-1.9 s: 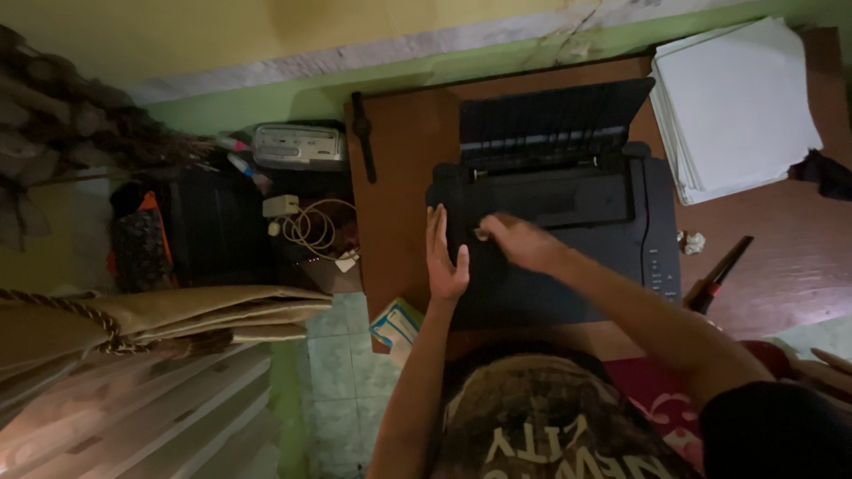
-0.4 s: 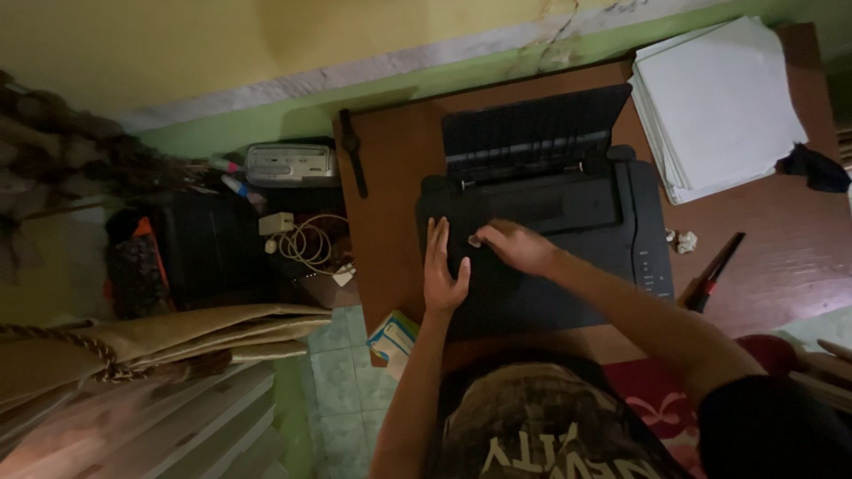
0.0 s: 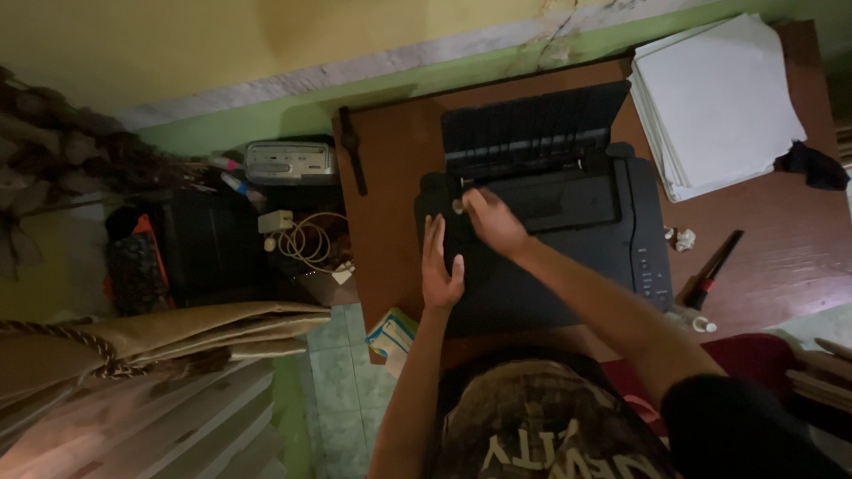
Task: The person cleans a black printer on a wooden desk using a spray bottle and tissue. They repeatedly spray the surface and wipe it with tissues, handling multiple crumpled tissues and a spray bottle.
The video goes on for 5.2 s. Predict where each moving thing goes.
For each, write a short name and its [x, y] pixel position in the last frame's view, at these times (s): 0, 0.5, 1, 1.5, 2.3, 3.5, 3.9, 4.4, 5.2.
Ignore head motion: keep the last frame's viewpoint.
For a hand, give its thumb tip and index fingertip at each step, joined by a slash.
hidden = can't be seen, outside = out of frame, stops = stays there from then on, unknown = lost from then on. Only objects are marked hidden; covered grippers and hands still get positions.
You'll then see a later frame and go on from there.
crumpled white tissue: [458, 206] [482, 239] [565, 227] [578, 297] [587, 328] [566, 317] [556, 297] [550, 287] [548, 291]
small clear spray bottle: [695, 321] [695, 321] [695, 321] [695, 321] [695, 321] [732, 308] [633, 267] [616, 248] [634, 242]
left hand: [460, 254]/[442, 220] [458, 253]/[441, 221] [459, 254]/[447, 228] [576, 318]/[567, 292] [583, 330]/[575, 328] [568, 314]/[563, 311] [559, 290]/[552, 289] [551, 283]/[547, 280] [550, 285]/[547, 282]
right hand: [469, 208]/[467, 205] [492, 234]/[492, 230] [577, 227]/[590, 217] [586, 287]/[593, 273] [635, 307]/[647, 298] [728, 299]/[763, 278] [619, 266]/[632, 218] [602, 244]/[615, 208] [622, 234]/[647, 202]

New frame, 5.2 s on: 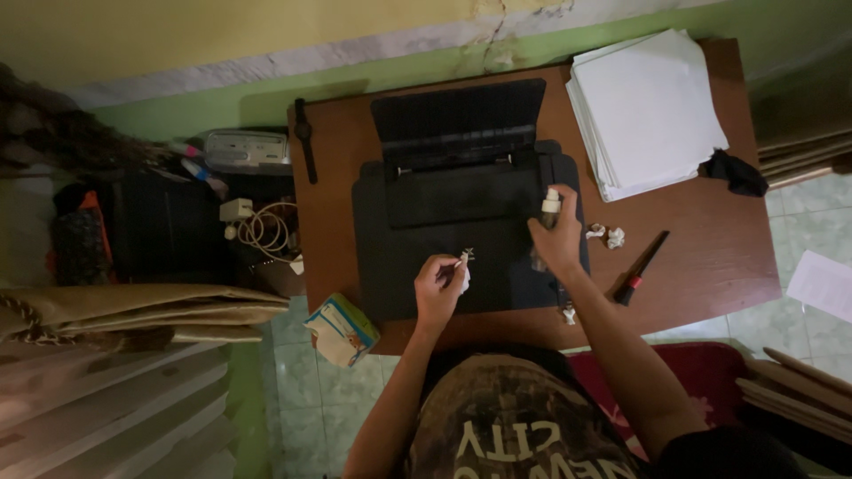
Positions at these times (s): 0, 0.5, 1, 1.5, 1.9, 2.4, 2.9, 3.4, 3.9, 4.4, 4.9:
crumpled white tissue: [463, 273] [460, 272] [459, 276] [455, 275] [417, 240] [419, 232] [431, 187] [427, 199] [412, 212] [420, 239] [506, 285]
small clear spray bottle: [546, 226] [516, 234] [518, 228] [520, 218] [445, 168] [473, 162] [519, 161] [513, 178] [464, 184] [507, 206] [638, 278]
left hand: [465, 267]/[462, 264] [461, 268]/[458, 264] [460, 269]/[456, 267] [457, 266]/[451, 267] [418, 232]/[412, 232] [420, 224]/[416, 224] [427, 176]/[422, 173] [422, 190]/[420, 187] [405, 203]/[402, 200] [413, 230]/[410, 226] [507, 278]/[503, 275]
right hand: [535, 219]/[555, 188] [504, 231]/[514, 195] [506, 220]/[518, 185] [506, 210]/[521, 171] [444, 172]/[430, 143] [467, 167]/[467, 132] [508, 162]/[527, 130] [502, 181]/[521, 145] [453, 191]/[463, 154] [496, 213]/[521, 173] [633, 265]/[659, 256]

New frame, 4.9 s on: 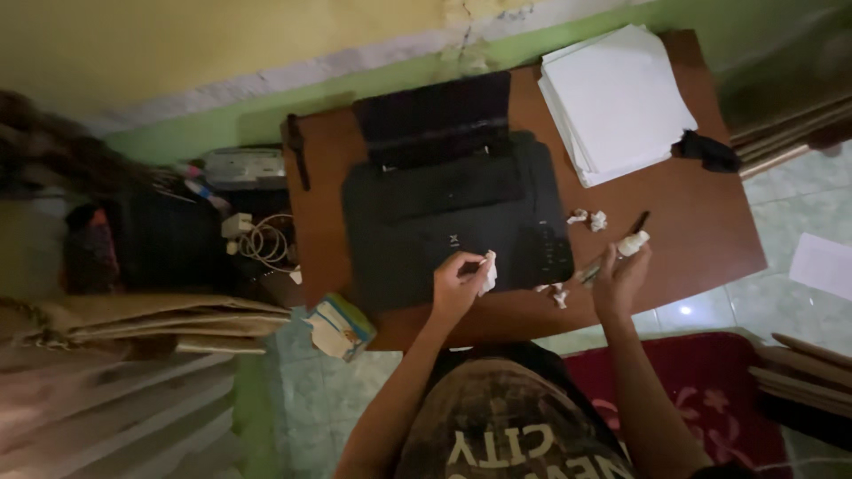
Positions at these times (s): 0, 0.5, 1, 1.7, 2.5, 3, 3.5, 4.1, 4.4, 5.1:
crumpled white tissue: [489, 271] [531, 279] [534, 280] [498, 276] [480, 228] [496, 197] [445, 210] [411, 197] [402, 179] [426, 181]
small clear spray bottle: [614, 258] [623, 258] [602, 254] [592, 252] stops
left hand: [488, 264]/[485, 263] [528, 273]/[525, 269] [528, 277]/[521, 272] [489, 278]/[483, 272] [451, 247]/[446, 237] [413, 223]/[413, 222] [409, 221]/[414, 221] stops
right hand: [609, 247]/[632, 236] [617, 258]/[623, 249] [594, 251]/[604, 245] [597, 273]/[611, 269] [489, 237]/[489, 226] [504, 210]/[497, 199] [462, 216]/[450, 207] [427, 201]/[411, 195] [417, 184]/[406, 177] [447, 185]/[422, 180]

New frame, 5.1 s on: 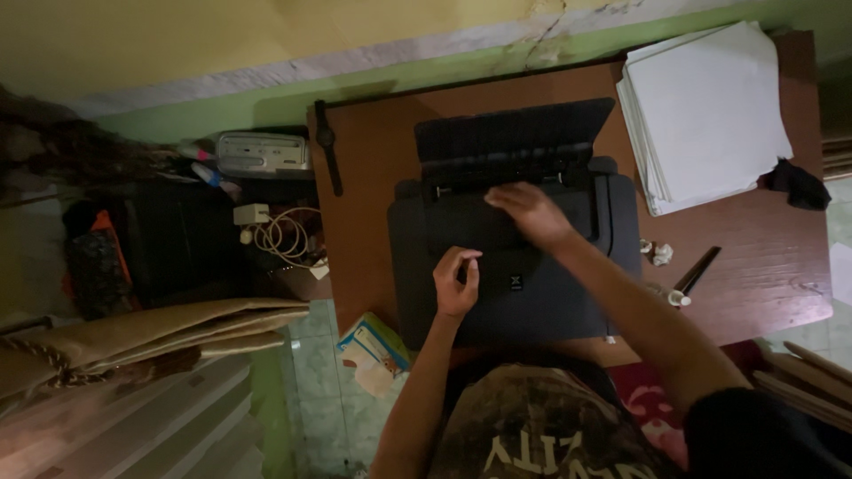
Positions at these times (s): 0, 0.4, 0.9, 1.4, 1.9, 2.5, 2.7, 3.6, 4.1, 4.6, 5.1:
crumpled white tissue: [493, 198] [544, 192] [554, 183] [529, 205] [526, 224] [477, 215] [511, 210] [588, 209] [526, 238] [434, 228] [425, 217]
left hand: [474, 258]/[478, 255] [474, 257]/[480, 256] [473, 257]/[478, 255] [473, 258]/[479, 256] [473, 259]/[478, 258] [474, 258]/[476, 256] [475, 258]/[480, 255] [515, 257]/[520, 254] [469, 263]/[474, 261] [402, 255]/[410, 258] [394, 255]/[407, 250]
right hand: [515, 205]/[489, 197] [563, 202]/[542, 189] [568, 195]/[556, 179] [534, 218]/[528, 203] [537, 237]/[534, 225] [496, 229]/[482, 215] [522, 220]/[514, 211] [597, 226]/[586, 208] [549, 247]/[526, 237] [448, 237]/[432, 230] [438, 223]/[425, 219]

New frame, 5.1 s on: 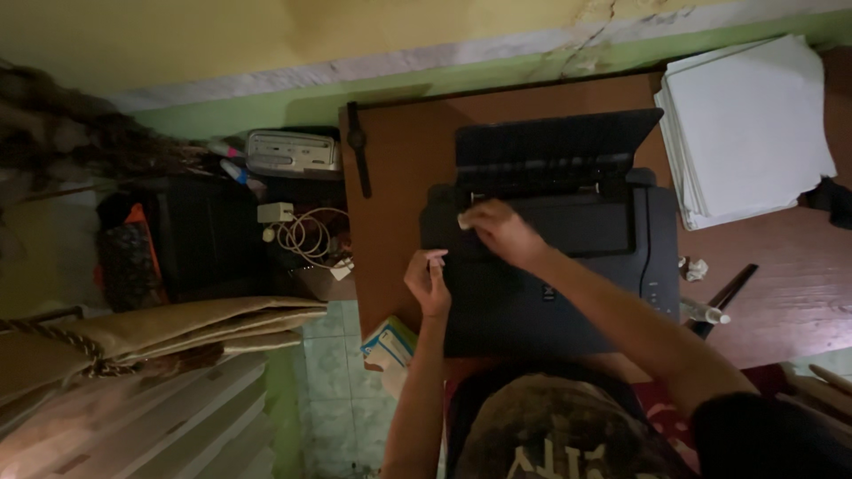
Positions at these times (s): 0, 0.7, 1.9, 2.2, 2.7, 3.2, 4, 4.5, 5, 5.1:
crumpled white tissue: [465, 220] [445, 192] [631, 339] [659, 339] [653, 329] [654, 322] stops
flat white tissue sheet: [393, 377] [393, 377] [393, 377] [393, 377] [393, 377] [393, 377] [393, 377] [403, 369] [411, 370] [434, 375]
left hand: [434, 256]/[445, 252] [437, 254]/[448, 254] [573, 332]/[575, 329] [633, 370]/[632, 365] [689, 392]/[682, 386] [689, 395]/[681, 389] [507, 407]/[499, 406] [419, 369]/[396, 357] [423, 389]/[415, 372] [457, 401]/[449, 383]
right hand: [478, 227]/[465, 222] [459, 199]/[449, 191] [645, 344]/[634, 341] [660, 358]/[654, 353] [661, 330]/[654, 321] [671, 328]/[665, 319] [570, 396]/[558, 381] [475, 389]/[468, 377] [474, 378]/[467, 359] [487, 370]/[471, 351]

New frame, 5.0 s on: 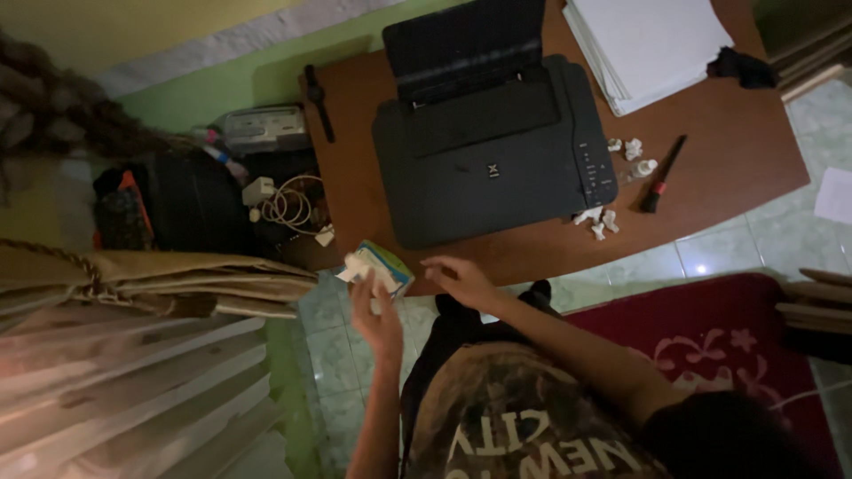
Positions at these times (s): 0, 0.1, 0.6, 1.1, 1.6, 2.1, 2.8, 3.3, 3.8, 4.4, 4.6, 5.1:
flat white tissue sheet: [366, 269] [384, 262] [497, 238] [608, 164] [571, 201] [587, 181] [601, 158] [575, 186] [591, 121] [599, 173] [597, 134] [534, 122]
left hand: [380, 284]/[371, 271] [409, 284]/[399, 269] [521, 291]/[524, 269] [562, 225]/[558, 195] [564, 197]/[559, 185] [570, 160]/[567, 154] [586, 185]/[580, 151] [540, 187]/[537, 151] stops
right hand: [429, 273]/[424, 263] [438, 260]/[425, 253] [519, 234]/[498, 241] [606, 200]/[597, 167] [585, 220]/[580, 184] [595, 197]/[584, 207] [611, 160]/[594, 165] [574, 217]/[556, 183] [581, 140]/[576, 111] [594, 196]/[587, 164] [588, 151]/[586, 123] [532, 144]/[519, 121]

